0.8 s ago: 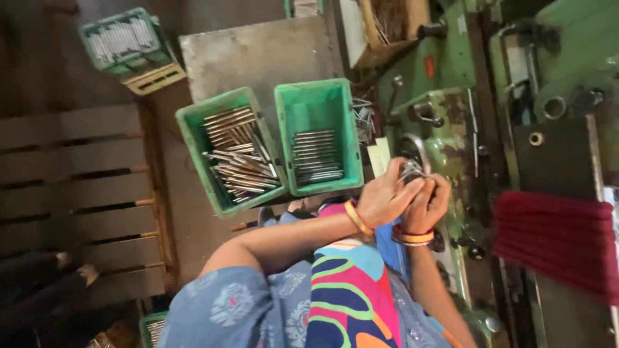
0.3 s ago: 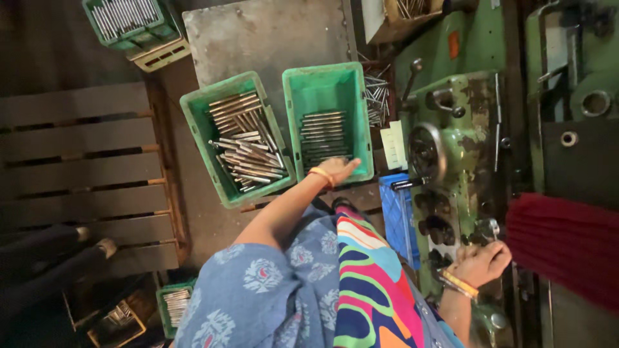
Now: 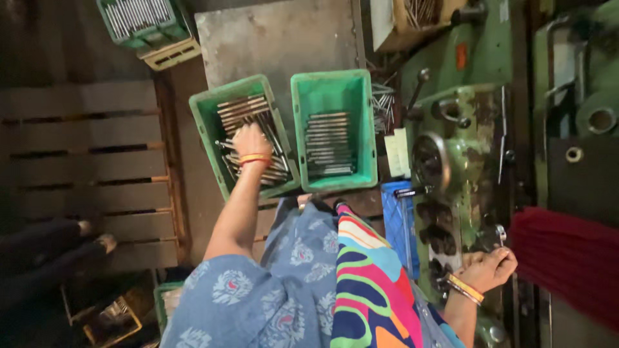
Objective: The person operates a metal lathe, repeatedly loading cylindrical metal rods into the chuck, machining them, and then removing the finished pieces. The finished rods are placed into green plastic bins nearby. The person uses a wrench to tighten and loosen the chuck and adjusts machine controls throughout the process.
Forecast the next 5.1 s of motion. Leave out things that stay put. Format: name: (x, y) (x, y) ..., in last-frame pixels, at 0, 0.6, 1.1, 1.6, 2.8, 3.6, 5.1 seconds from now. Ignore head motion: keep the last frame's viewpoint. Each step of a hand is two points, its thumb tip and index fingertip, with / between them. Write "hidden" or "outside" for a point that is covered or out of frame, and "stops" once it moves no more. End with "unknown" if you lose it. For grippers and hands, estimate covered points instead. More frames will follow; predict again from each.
cylindrical steel rod: hidden hidden (436, 173) (449, 197) outside hidden outside
small metal lathe dog clamp: (501, 235) (466, 190) (435, 172) hidden outside outside outside
left hand: (262, 130)/(258, 126) (328, 103)/(327, 92) (425, 179)/(433, 166) (470, 242)/(480, 228) outside outside outside
right hand: (505, 250)/(501, 250) (463, 200)/(458, 202) (439, 189)/(431, 188) (464, 231)/(443, 234) outside outside outside

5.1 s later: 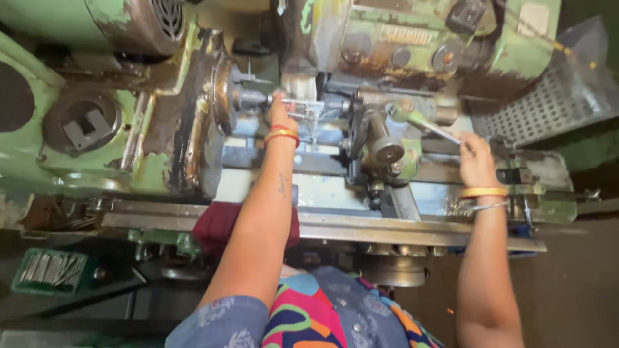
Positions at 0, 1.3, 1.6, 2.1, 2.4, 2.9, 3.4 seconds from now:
cylindrical steel rod: (303, 102) (273, 122) (273, 122) hidden hidden hidden hidden
cylindrical steel rod: hidden (148, 280) (200, 305) (189, 315) (164, 334) outside outside
small metal lathe dog clamp: (280, 99) (236, 137) (236, 137) hidden hidden hidden hidden
small metal lathe dog clamp: hidden (133, 296) (199, 313) (188, 323) outside (222, 289) (284, 273)
steel tailstock lever with black knob: (435, 130) (437, 144) (437, 144) hidden hidden hidden hidden
left hand: (270, 80)/(278, 83) (157, 281)/(143, 276) (207, 308)/(193, 300) (197, 318)/(182, 307) (209, 331)/(202, 325) (207, 345)/(194, 335) outside
right hand: (463, 148)/(462, 138) (283, 273)/(282, 268) (223, 297)/(221, 301) (228, 293)/(224, 295) (218, 332)/(222, 341) (247, 275)/(248, 279) (308, 267)/(307, 269)

